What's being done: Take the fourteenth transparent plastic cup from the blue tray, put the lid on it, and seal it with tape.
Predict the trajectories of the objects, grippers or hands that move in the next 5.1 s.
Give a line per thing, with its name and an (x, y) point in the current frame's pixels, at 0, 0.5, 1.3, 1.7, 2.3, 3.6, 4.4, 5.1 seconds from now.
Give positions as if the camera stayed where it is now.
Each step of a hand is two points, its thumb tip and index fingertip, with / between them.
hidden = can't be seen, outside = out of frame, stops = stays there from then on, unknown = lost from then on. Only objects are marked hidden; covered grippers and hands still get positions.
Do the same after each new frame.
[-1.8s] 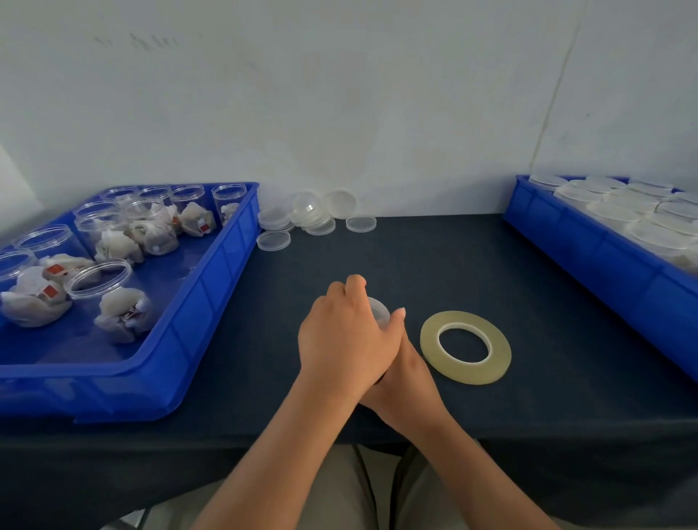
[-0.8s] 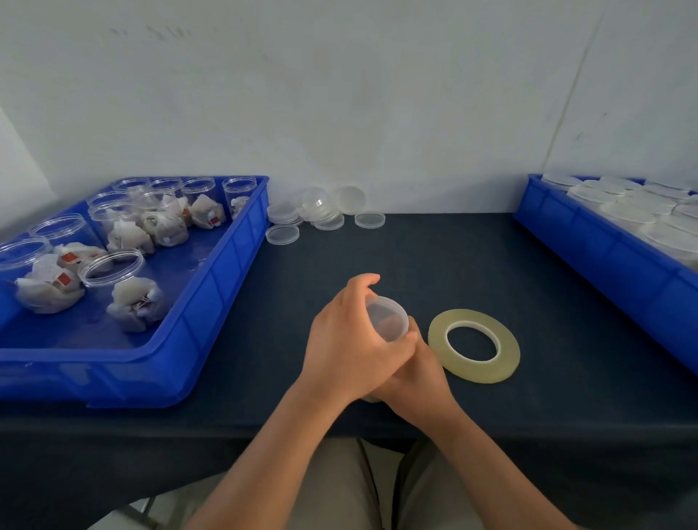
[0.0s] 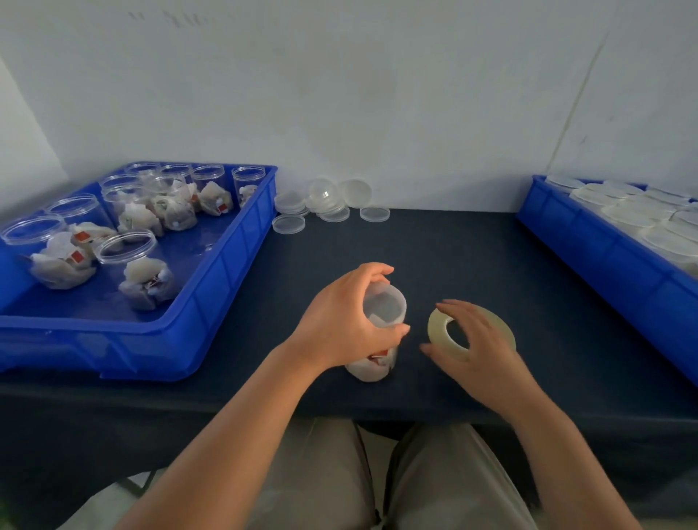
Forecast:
clear plastic cup with tea bags: (374, 343) (379, 341) (382, 328) (382, 328) (382, 328) (411, 344) (401, 351) (395, 357)
round translucent plastic lid: (380, 304) (382, 302) (379, 298) (379, 298) (379, 298) (414, 311) (404, 307) (404, 315)
yellowish tape roll: (471, 333) (458, 343) (447, 338) (418, 367) (454, 338) (457, 354) (464, 350) (452, 344)
left hand: (409, 330)/(390, 268) (416, 329)/(403, 270) (423, 324)/(421, 323) (416, 326)/(409, 326) (376, 326)/(367, 298) (434, 330)/(396, 287) (402, 308)/(392, 284) (398, 309)/(397, 277)
right hand: (422, 346)/(436, 304) (451, 355)/(470, 368) (432, 352)/(446, 315) (430, 349)/(422, 313) (432, 344)/(422, 350) (435, 339)/(428, 343) (449, 339)/(438, 323) (431, 341)/(424, 315)

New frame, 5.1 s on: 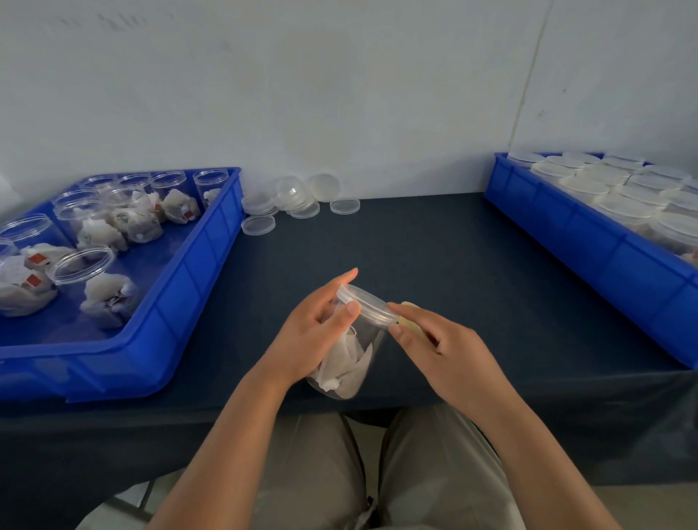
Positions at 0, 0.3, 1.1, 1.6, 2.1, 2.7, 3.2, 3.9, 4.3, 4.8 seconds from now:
round translucent plastic lid: (366, 304) (369, 302) (361, 302) (368, 301) (350, 296) (366, 305) (373, 302) (373, 297) (368, 302) (373, 304)
yellowish tape roll: (418, 327) (419, 330) (412, 333) (414, 334) (401, 333) (415, 328) (421, 333) (426, 326) (416, 330) (419, 338)
left hand: (360, 299)/(359, 267) (369, 307)/(351, 270) (345, 291)/(348, 275) (351, 296)/(347, 273) (349, 288)/(336, 274) (348, 294)/(365, 303) (350, 293)/(351, 275) (377, 288)/(370, 287) (350, 287)/(366, 295) (378, 305)/(355, 274)
right hand: (396, 327)/(390, 301) (392, 325)/(390, 301) (398, 328)/(389, 299) (393, 326)/(390, 309) (397, 324)/(392, 296) (398, 326)/(392, 300) (399, 324)/(395, 302) (414, 328)/(407, 301) (400, 326)/(392, 300) (398, 328)/(393, 310)

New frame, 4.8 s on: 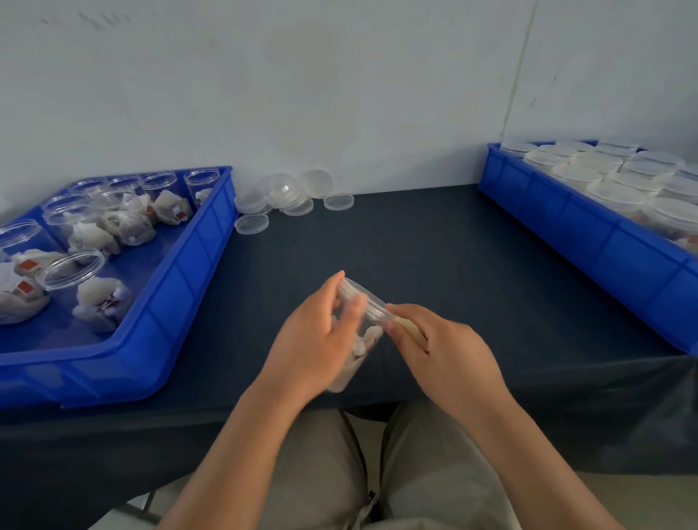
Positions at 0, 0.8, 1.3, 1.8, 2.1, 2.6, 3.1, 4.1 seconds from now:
clear plastic cup with tea bags: (353, 339) (337, 342) (340, 334) (328, 330) (332, 338) (339, 336) (337, 335) (332, 337)
round translucent plastic lid: (366, 299) (360, 304) (356, 300) (342, 290) (348, 297) (358, 295) (349, 293) (347, 294)
yellowish tape roll: (413, 332) (410, 323) (404, 326) (390, 324) (401, 317) (407, 329) (398, 324) (403, 325)
left hand: (370, 300)/(348, 269) (345, 287)/(357, 281) (356, 302)/(342, 266) (342, 283)/(333, 261) (330, 279)/(347, 277) (341, 285)/(341, 268) (367, 296)/(332, 270) (369, 316)/(336, 263)
right hand: (392, 323)/(387, 305) (396, 324)/(389, 293) (383, 323)/(379, 301) (386, 325)/(383, 291) (386, 321)/(385, 288) (386, 322)/(384, 300) (385, 325)/(389, 294) (383, 322)/(372, 312)

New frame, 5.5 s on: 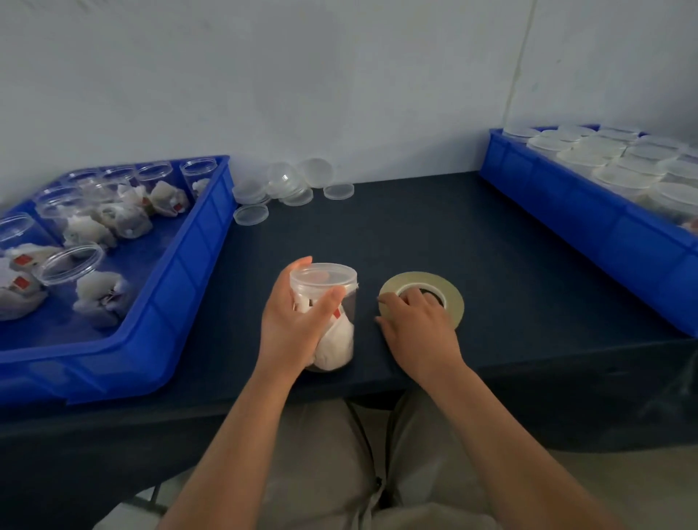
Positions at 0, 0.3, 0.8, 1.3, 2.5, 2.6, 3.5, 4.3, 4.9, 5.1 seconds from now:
clear plastic cup with tea bags: (326, 322) (323, 323) (322, 322) (323, 324) outside outside outside outside (664, 211) (669, 215)
round translucent plastic lid: (324, 275) (318, 276) (320, 276) (318, 279) outside outside outside outside (673, 192) (676, 198)
left hand: (336, 288)/(313, 257) (329, 289)/(312, 255) (326, 287)/(316, 257) (290, 272)/(307, 255) (284, 285)/(306, 300) (285, 284)/(303, 300) (284, 288)/(299, 305) (288, 290)/(303, 306) (288, 288)/(302, 306) (293, 287)/(306, 306)
right hand: (378, 313)/(382, 294) (364, 284)/(370, 265) (358, 271)/(341, 264) (361, 271)/(337, 268) (697, 154)/outside outside outside outside (640, 191)/(681, 179) (652, 199)/(688, 195)

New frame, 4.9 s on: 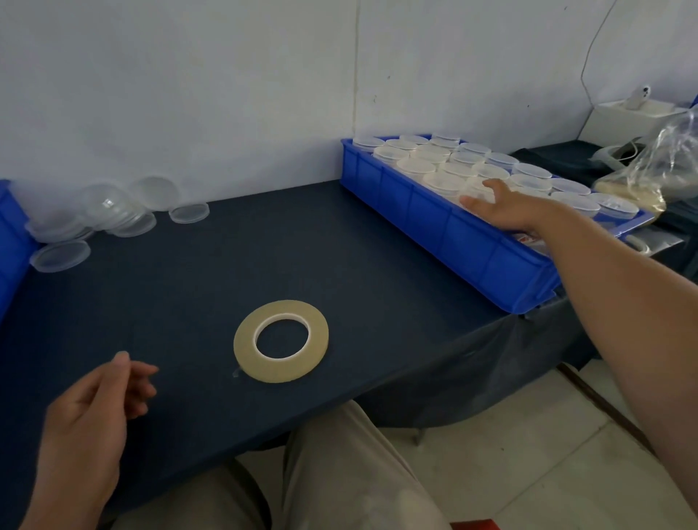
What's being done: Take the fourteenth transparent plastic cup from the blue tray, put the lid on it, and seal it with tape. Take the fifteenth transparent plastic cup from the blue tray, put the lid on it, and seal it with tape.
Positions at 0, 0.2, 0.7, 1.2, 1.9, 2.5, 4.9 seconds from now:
clear plastic cup with tea bags: (476, 210) (480, 213) (472, 205) (467, 221) hidden hidden hidden
round translucent plastic lid: (479, 193) (482, 198) (475, 191) (469, 205) hidden hidden hidden
left hand: (96, 359)/(136, 371) (102, 357)/(140, 370) (130, 355)/(160, 364) (140, 356)/(159, 371) outside outside unknown
right hand: (458, 194)/(485, 181) (467, 200)/(492, 193) (444, 177)/(477, 155) (197, 338)/(233, 359) (175, 398)/(201, 413) (168, 397)/(198, 412) unknown

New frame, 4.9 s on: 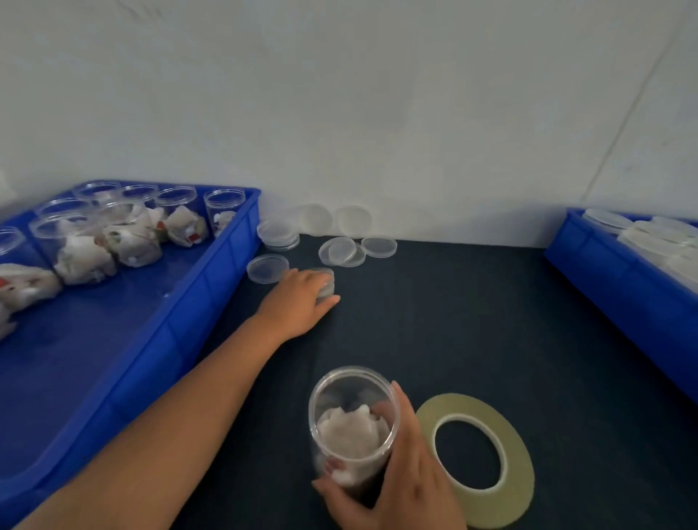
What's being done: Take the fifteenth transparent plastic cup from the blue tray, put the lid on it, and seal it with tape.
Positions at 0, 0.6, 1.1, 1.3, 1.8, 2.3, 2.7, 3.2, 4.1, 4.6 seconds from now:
clear plastic cup with tea bags: hidden (352, 446) (350, 449) (351, 450) (360, 457) (362, 458) (363, 458) (368, 440) (371, 448) (369, 456)
round translucent plastic lid: hidden (264, 295) (254, 425) (274, 386) (361, 407) (366, 414) (370, 419) (373, 412) (379, 426) (374, 424)

